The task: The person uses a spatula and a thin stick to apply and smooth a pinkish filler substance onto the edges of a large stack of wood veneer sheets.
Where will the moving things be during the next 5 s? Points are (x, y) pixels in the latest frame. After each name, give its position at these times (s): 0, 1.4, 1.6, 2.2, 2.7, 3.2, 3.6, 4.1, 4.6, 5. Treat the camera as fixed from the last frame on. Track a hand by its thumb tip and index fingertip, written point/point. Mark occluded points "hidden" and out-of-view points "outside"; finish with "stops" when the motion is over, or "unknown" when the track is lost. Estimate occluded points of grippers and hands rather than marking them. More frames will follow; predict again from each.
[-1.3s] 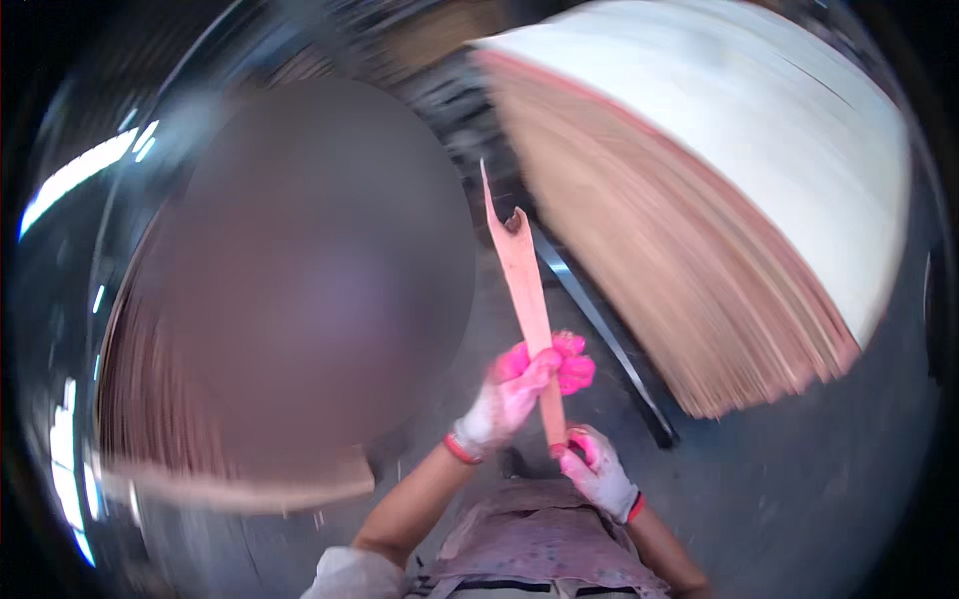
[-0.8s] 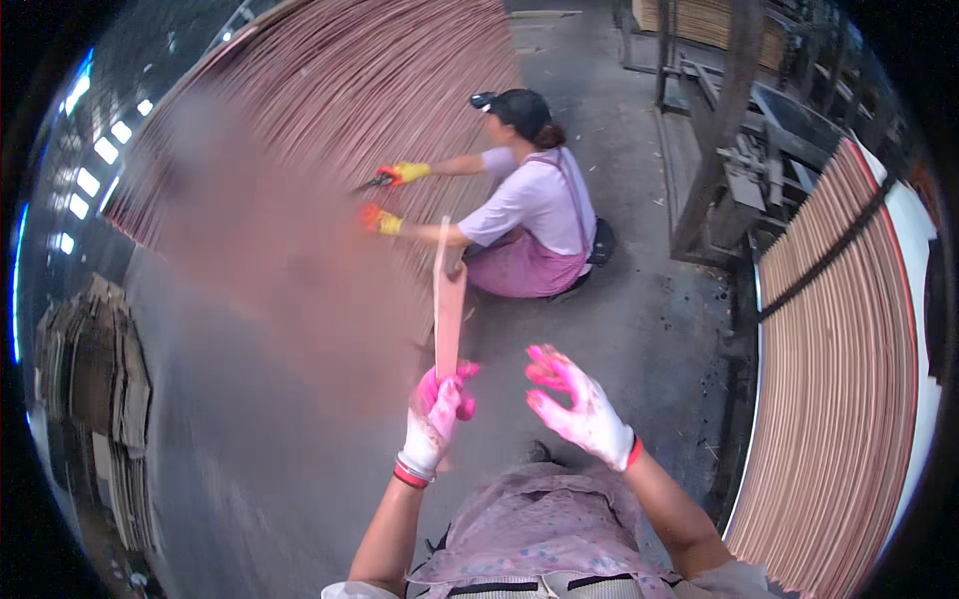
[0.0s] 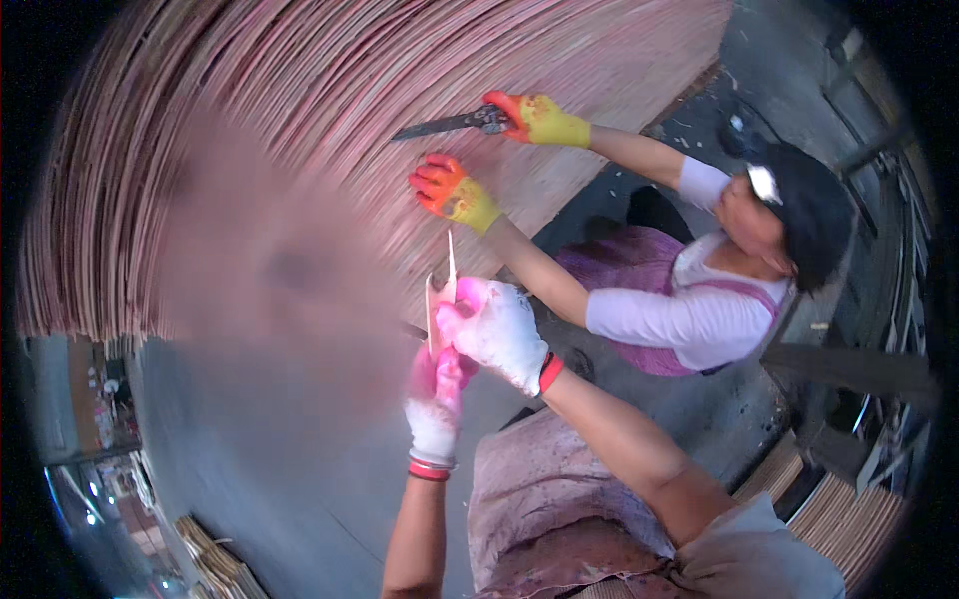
long thin wood veneer strip: (439, 317) hidden hidden (399, 310) (327, 327) (255, 343) hidden hidden hidden hidden
left hand: (451, 360)/(442, 335) (361, 341)/(330, 332) (400, 308)/(376, 290) (401, 308)/(403, 291) (366, 301)/(357, 288) (300, 313)/(274, 293) (322, 250)/(292, 268) (320, 253)/(284, 264) (339, 263)/(299, 274) (339, 262)/(300, 272)
right hand: (436, 315)/(440, 314) (415, 303)/(409, 294) (390, 312)/(385, 301) (395, 267)/(379, 233) (391, 263)/(375, 252) (427, 126)/(411, 113) (446, 20)/(422, 15) (447, 17)/(420, 12) (429, 33)/(403, 29) (395, 53)/(389, 45)

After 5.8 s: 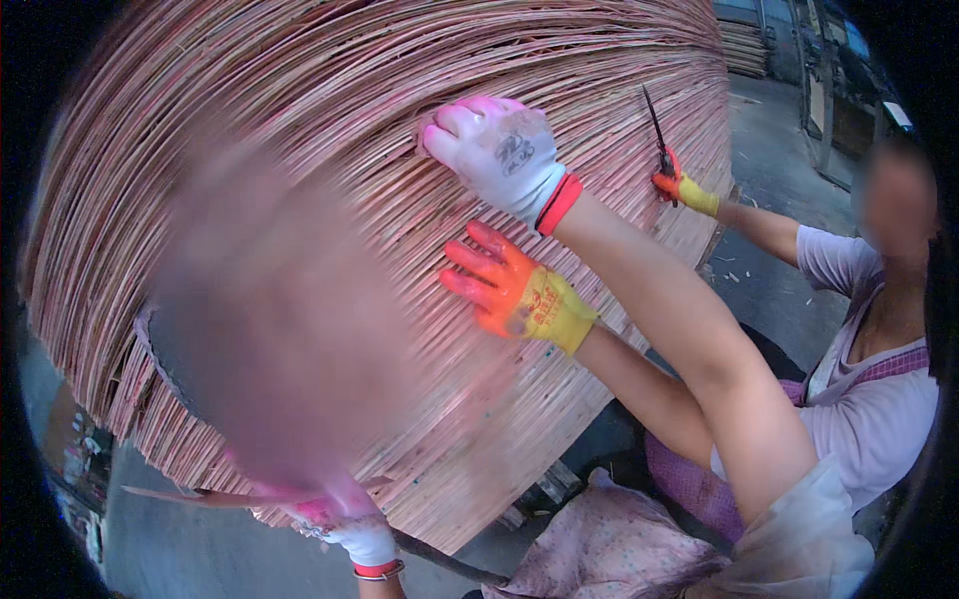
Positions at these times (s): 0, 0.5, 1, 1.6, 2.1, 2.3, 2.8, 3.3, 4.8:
long thin wood veneer strip: (247, 499) (266, 488) (269, 488) (256, 494) (264, 486) (257, 486) (260, 491) (292, 483) (264, 492)
left hand: (324, 471)/(248, 460) (322, 471)/(250, 461) (312, 484)/(247, 454) (304, 461)/(230, 453) (305, 458)/(233, 456) (300, 455)/(231, 454) (306, 467)/(234, 458) (306, 463)/(236, 457) (305, 485)/(221, 452)
right hand: (440, 153)/(436, 141) (507, 111)/(515, 70) (497, 120)/(481, 111) (489, 123)/(483, 114) (461, 134)/(471, 121) (412, 150)/(470, 98) (399, 141)/(447, 73) (391, 143)/(435, 73) (500, 103)/(487, 93)

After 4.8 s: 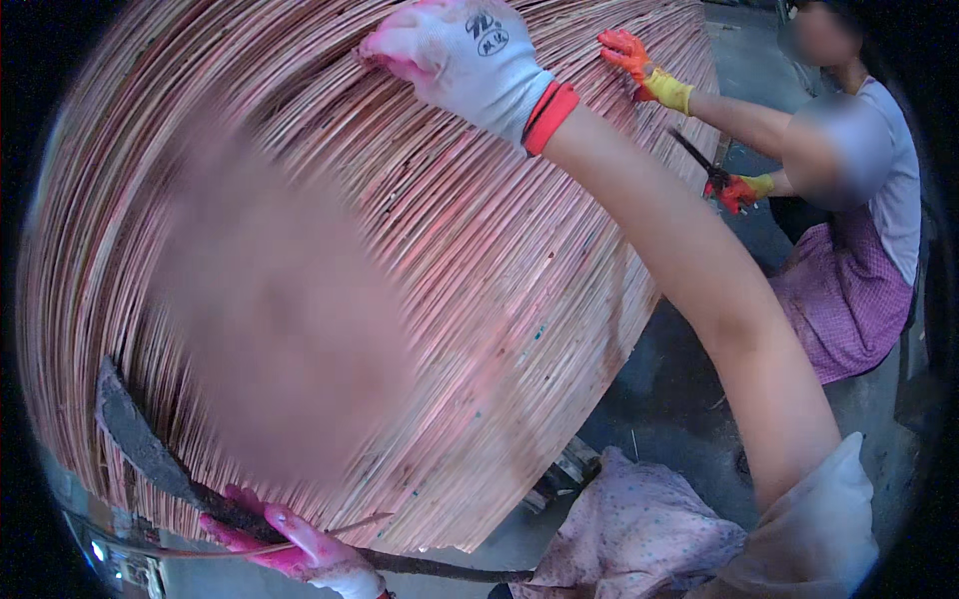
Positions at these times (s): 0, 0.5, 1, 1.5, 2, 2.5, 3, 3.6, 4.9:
long thin wood veneer strip: (247, 551) (246, 549) (249, 551) (261, 545) (257, 544) (263, 543) (264, 542) (270, 547) hidden
left hand: (278, 544)/(207, 516) (266, 510)/(208, 512) (273, 504)/(225, 507) (268, 511)/(208, 521) (274, 515)/(213, 521) (273, 515)/(215, 525) (280, 513)/(218, 523) (277, 520)/(214, 521) (319, 512)/(258, 517)
right hand: (398, 59)/(377, 53) (391, 67)/(386, 64) (382, 79)/(386, 73) (338, 96)/(354, 73) (310, 148)/(287, 131) (300, 153)/(305, 143) (308, 163)/(297, 155) (418, 131)/(430, 55) (478, 598)/(457, 566)

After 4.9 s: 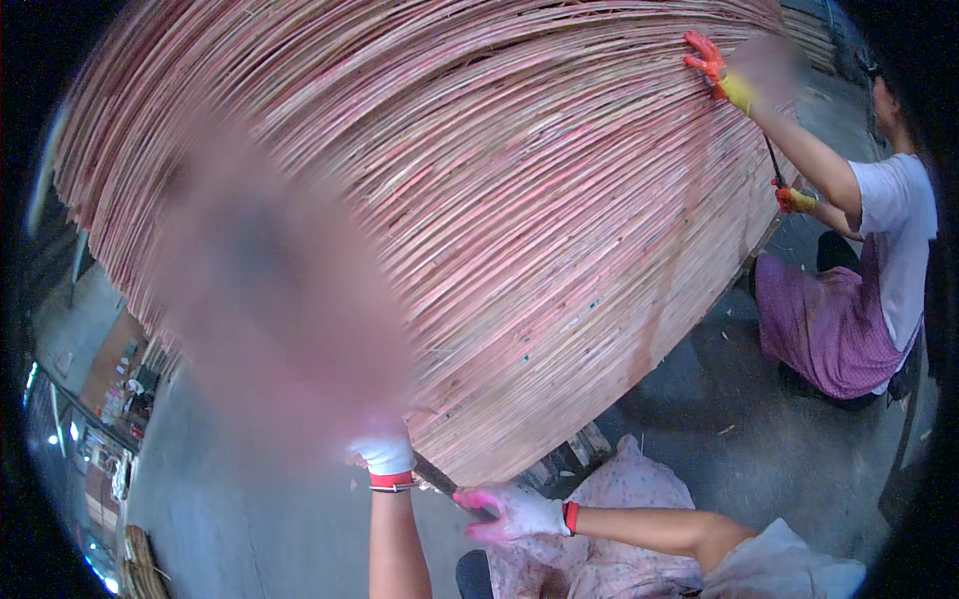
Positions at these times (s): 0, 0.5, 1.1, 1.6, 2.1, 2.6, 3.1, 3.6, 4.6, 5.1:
long thin wood veneer strip: hidden (391, 403) (378, 318) (405, 312) (421, 343) (521, 281) (472, 297) (436, 241) (412, 229) (417, 225)
left hand: (373, 390)/(317, 376) (386, 383)/(327, 368) (399, 358)/(345, 334) (381, 372)/(364, 355) (395, 370)/(386, 362) (386, 369)/(384, 359) (409, 376)/(394, 354) (418, 378)/(396, 361) (416, 382)/(400, 364) (406, 388)/(394, 374)
right hand: (471, 532)/(461, 497) (455, 455)/(449, 420) (353, 343)/(351, 327) (358, 366)/(357, 348) (397, 406)/(391, 371) (505, 295)/(496, 273) (461, 286)/(455, 309) (411, 227)/(415, 260) (432, 255)/(438, 268) (439, 247)/(429, 260)

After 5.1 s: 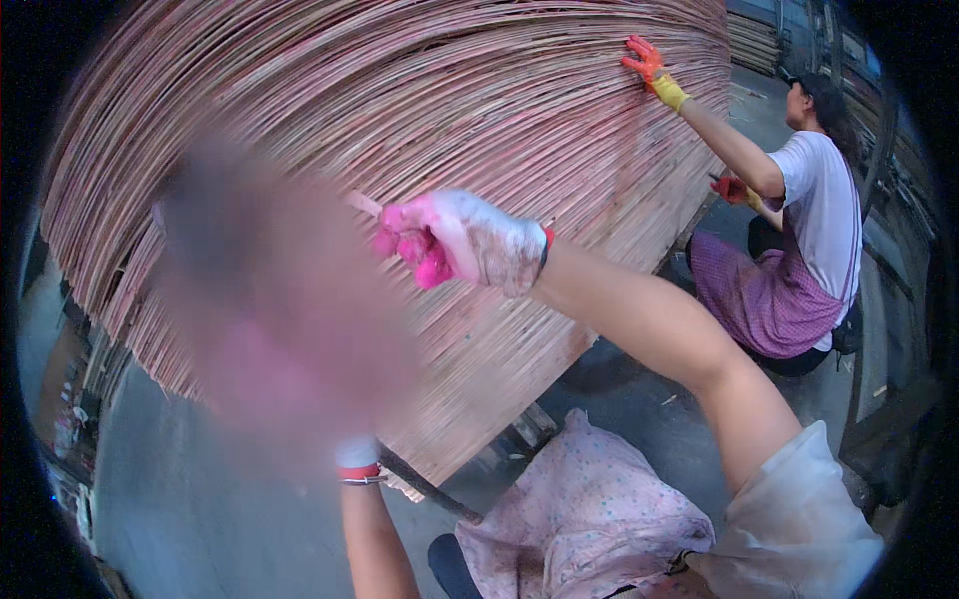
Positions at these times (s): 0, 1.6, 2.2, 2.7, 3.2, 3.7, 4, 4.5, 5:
long thin wood veneer strip: (372, 207) (465, 374) (475, 367) (474, 374) (470, 382) (472, 386) (467, 386) (473, 385) (484, 380)
left hand: (354, 384)/(339, 370) (306, 391)/(305, 386) (303, 374)/(305, 362) (279, 388)/(274, 362) (274, 383)/(275, 363) (277, 383)/(264, 360) (294, 367)/(282, 369) (266, 404)/(258, 364) (321, 362)/(313, 364)
right hand: (393, 229)/(383, 243) (465, 399)/(465, 414) (488, 370)/(485, 375) (483, 382)/(481, 386) (474, 385)/(469, 396) (475, 387)/(467, 398) (473, 384)/(462, 399) (475, 387)/(468, 401) (483, 390)/(478, 403)

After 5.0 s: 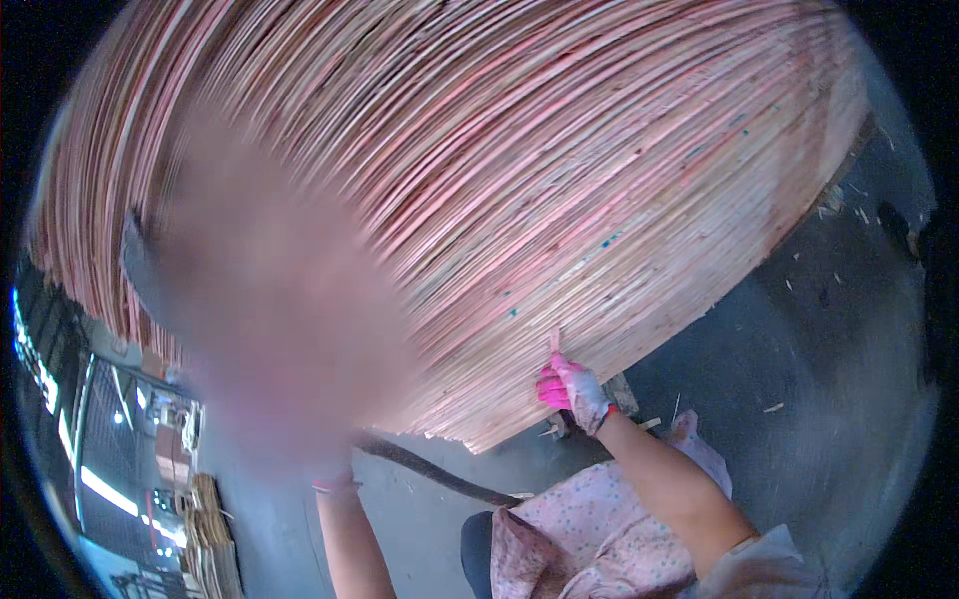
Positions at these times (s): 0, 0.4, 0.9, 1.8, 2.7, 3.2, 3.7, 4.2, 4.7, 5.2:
long thin wood veneer strip: (556, 346) (563, 345) (569, 342) (551, 356) (477, 434) (291, 262) (294, 272) (213, 270) (69, 286) (83, 258)
left hand: (257, 391)/(275, 376) (256, 393)/(268, 367) (289, 358)/(259, 340) (302, 364)/(274, 336) (313, 351)/(283, 332) (311, 350)/(285, 333) (308, 353)/(280, 331) (313, 352)/(283, 329) (318, 358)/(288, 329) (321, 358)/(285, 331)
right hand: (552, 358)/(544, 372) (560, 354)/(552, 368) (570, 351)/(556, 369) (553, 373)/(552, 377) (471, 452)/(474, 434) (324, 286)/(313, 262) (314, 286)/(299, 266) (232, 282)/(206, 266) (74, 292)/(65, 280) (90, 258)/(86, 253)

